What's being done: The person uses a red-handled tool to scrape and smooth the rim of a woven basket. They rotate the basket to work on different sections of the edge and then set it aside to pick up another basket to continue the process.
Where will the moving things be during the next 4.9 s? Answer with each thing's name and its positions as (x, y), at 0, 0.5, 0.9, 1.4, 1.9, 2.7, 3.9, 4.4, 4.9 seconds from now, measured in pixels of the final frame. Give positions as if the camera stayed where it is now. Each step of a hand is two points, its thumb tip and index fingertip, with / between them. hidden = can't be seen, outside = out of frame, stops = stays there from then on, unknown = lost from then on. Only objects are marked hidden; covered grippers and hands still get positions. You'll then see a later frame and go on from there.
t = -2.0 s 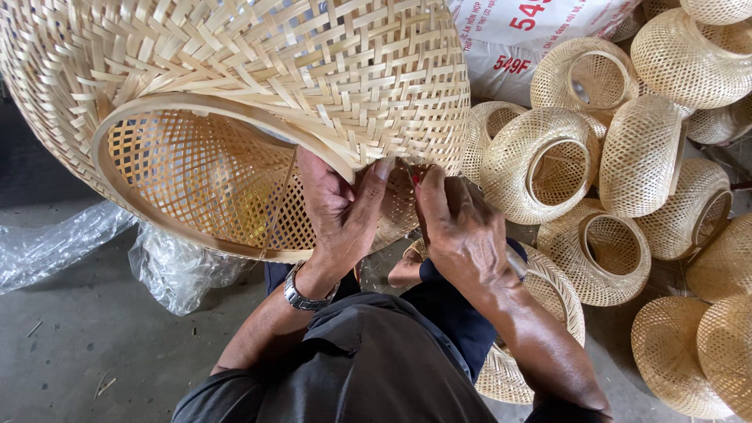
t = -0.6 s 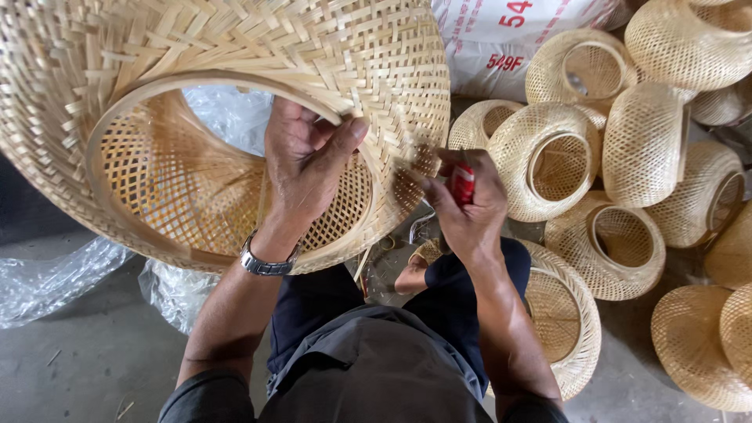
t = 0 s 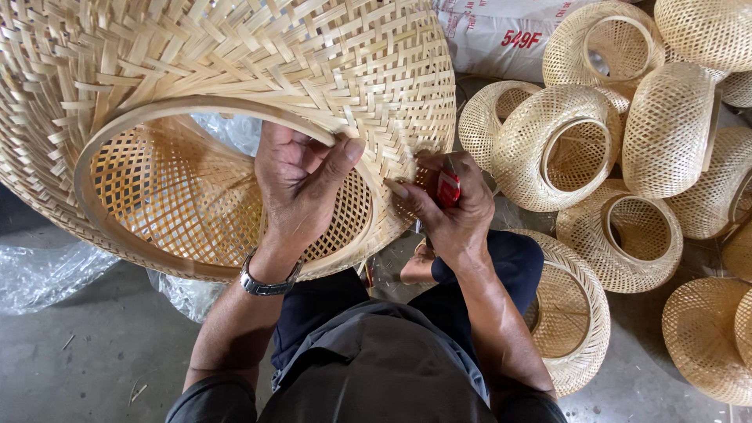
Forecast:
large woven bamboo basket: (223, 112) (221, 115) (215, 114) (211, 112) (205, 97) (217, 101) (262, 93) (264, 100) (319, 111)
red-handled knife tool: (448, 189) (443, 190) (481, 191) (474, 198) (445, 191) (444, 194) (426, 262) (466, 197) (436, 167)
left hand: (354, 144)/(322, 111) (347, 153)/(312, 115) (338, 161)/(305, 122) (346, 162)/(321, 131) (371, 153)/(350, 121) (409, 159)/(395, 126) (432, 154)/(422, 120) (427, 161)/(422, 149) (370, 196)/(341, 113)
right hand: (400, 190)/(423, 164) (392, 194)/(422, 164) (444, 177)/(460, 157) (449, 188)/(455, 165) (429, 181)/(429, 162) (439, 180)/(429, 188) (428, 232)/(416, 231) (414, 170)/(453, 153) (425, 156)/(438, 151)

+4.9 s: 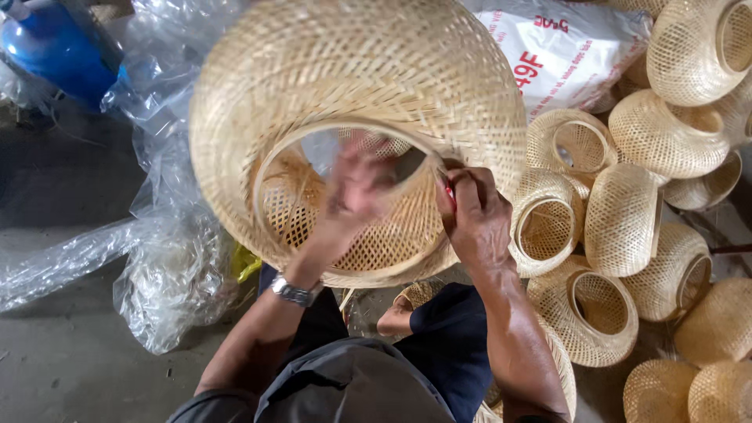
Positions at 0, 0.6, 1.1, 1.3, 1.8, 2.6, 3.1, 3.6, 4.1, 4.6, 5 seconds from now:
large woven bamboo basket: (358, 135) (369, 138) (317, 125) (319, 121) (326, 121) (342, 125) (399, 126) (452, 143) (443, 126) (395, 104) (365, 100)
red-handled knife tool: (450, 193) (499, 203) (477, 168) (471, 169) (478, 181) (487, 199) (557, 255) (499, 294) (507, 297) (515, 227) (503, 215)
left hand: (397, 206)/(380, 138) (425, 125)/(425, 124) (433, 157)/(434, 126) (433, 161)/(435, 132) (427, 161)/(429, 141) (439, 167)/(442, 151) (465, 174)/(471, 149) (486, 180)/(494, 159) (494, 183)/(484, 171) (491, 192)/(493, 178) (481, 194)/(484, 187)
right hand: (441, 183)/(454, 180) (497, 207)/(508, 178) (474, 183)/(495, 125) (475, 188)/(481, 131) (514, 168)/(526, 134) (465, 203)/(467, 170) (589, 222)/(591, 195) (526, 270)/(499, 275) (531, 276)/(535, 253) (507, 224)/(551, 188) (492, 211)/(522, 178)

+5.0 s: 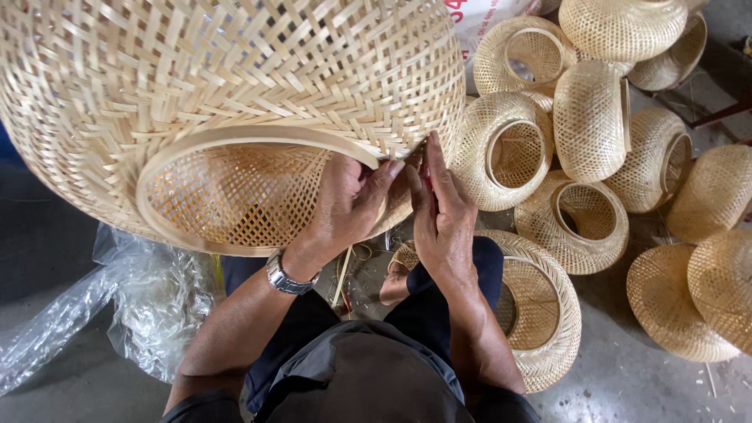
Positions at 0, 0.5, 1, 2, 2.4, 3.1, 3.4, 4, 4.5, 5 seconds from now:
large woven bamboo basket: (235, 100) (241, 109) (292, 110) (359, 66) (346, 99) (325, 110) (295, 102) (299, 119) (328, 147) (351, 149)
red-handled knife tool: (428, 179) (452, 234) (408, 255) hidden hidden (510, 151) (496, 171) (487, 202) (482, 229) (460, 252)
left hand: (396, 164)/(398, 156) (389, 165)/(381, 159) (395, 173)/(390, 165) (274, 156)/(267, 96) (201, 118)/(223, 90) (150, 148)/(190, 109) (131, 173)/(162, 126) (128, 212)/(162, 159) (165, 243)/(184, 202) (175, 191)/(216, 166)
right hand: (417, 177)/(435, 135) (476, 162)/(480, 131) (409, 222)/(407, 246) (529, 171)/(491, 142) (498, 162)/(468, 144) (472, 161)/(510, 95) (459, 194)/(495, 112) (458, 206)/(471, 174) (476, 226)/(471, 222) (476, 226)/(462, 230)

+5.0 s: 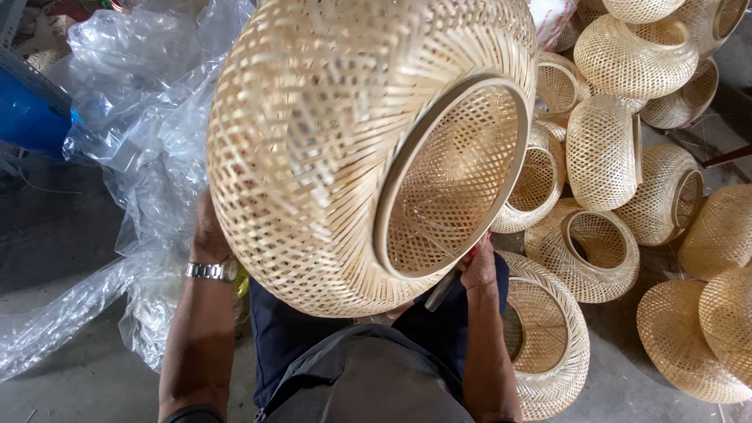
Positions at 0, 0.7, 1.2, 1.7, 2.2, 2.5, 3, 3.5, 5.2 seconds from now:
large woven bamboo basket: (370, 147) (384, 140) (369, 133) (297, 125) (301, 143) (310, 135) (315, 134) (390, 141) hidden
red-handled knife tool: (466, 256) (433, 280) (448, 239) hidden hidden hidden hidden hidden hidden
left hand: (211, 169)/(248, 152) (290, 115)/(315, 107) (376, 148)/(373, 124) (393, 188)/(380, 154) (406, 230)/(391, 192) (409, 231)/(406, 200) (410, 231)/(405, 200) (373, 185)/(375, 170) (418, 263)/(415, 258)
right hand: (484, 231)/(470, 235) (450, 224)/(433, 229) (473, 199)/(451, 215) (435, 190)/(410, 177) (430, 195)/(404, 183) (421, 207)/(397, 197) (421, 218)/(398, 212) (461, 198)/(439, 187) unknown

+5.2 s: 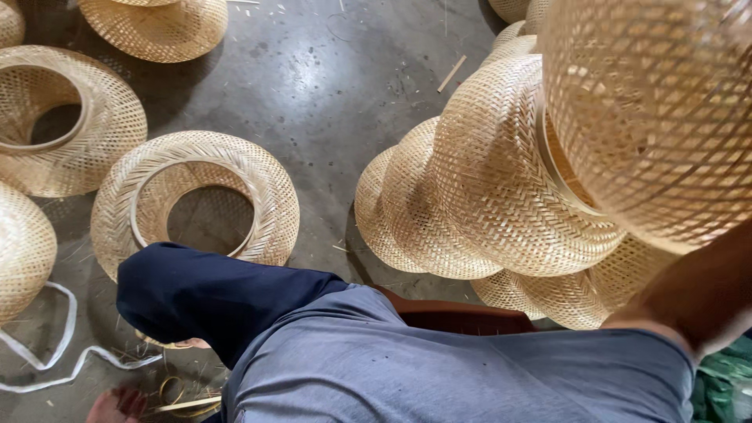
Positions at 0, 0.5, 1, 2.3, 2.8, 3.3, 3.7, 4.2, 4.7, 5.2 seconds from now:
large woven bamboo basket: (658, 112) (640, 98) (618, 117) hidden hidden hidden hidden hidden hidden hidden
large woven bamboo basket: (195, 217) (195, 217) (195, 217) (202, 207) (236, 163) outside outside outside outside outside
red-handled knife tool: hidden hidden (321, 204) hidden hidden outside outside outside outside outside
left hand: (117, 357)/(117, 354) (110, 359)/(107, 358) (100, 387)/(96, 386) outside outside outside outside outside outside outside
right hand: (634, 29)/(664, 3) (659, 54)/(696, 25) (310, 225)/(320, 205) (179, 254)/(191, 248) (201, 112)/(213, 118) outside (21, 422)/outside (101, 418)/outside outside outside

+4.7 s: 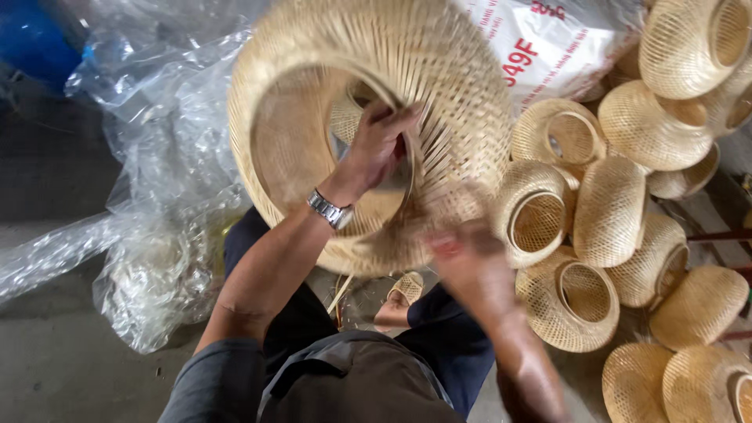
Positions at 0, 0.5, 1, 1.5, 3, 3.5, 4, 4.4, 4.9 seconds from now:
large woven bamboo basket: (370, 129) (217, 115) (200, 110) (181, 130) (227, 126) (221, 130) (219, 141) (224, 141) (233, 142)
red-handled knife tool: (445, 247) (402, 219) (383, 226) (395, 268) (415, 166) (411, 193) (407, 191) (415, 221) (398, 207)
left hand: (415, 108)/(414, 111) (331, 141)/(325, 153) (229, 122)/(214, 99) (193, 129)/(174, 100) (355, 161)/(354, 114) (343, 143)/(336, 101) (355, 169)/(334, 106) (349, 173)/(326, 123) (361, 181)/(355, 149)
right hand: (425, 235)/(436, 217) (370, 220)/(401, 174) (363, 223)/(368, 208) (402, 251)/(388, 255) (394, 164)/(422, 130) (399, 186)/(410, 161) (390, 182)/(400, 155) (429, 188)/(421, 163) (396, 217)/(406, 191)

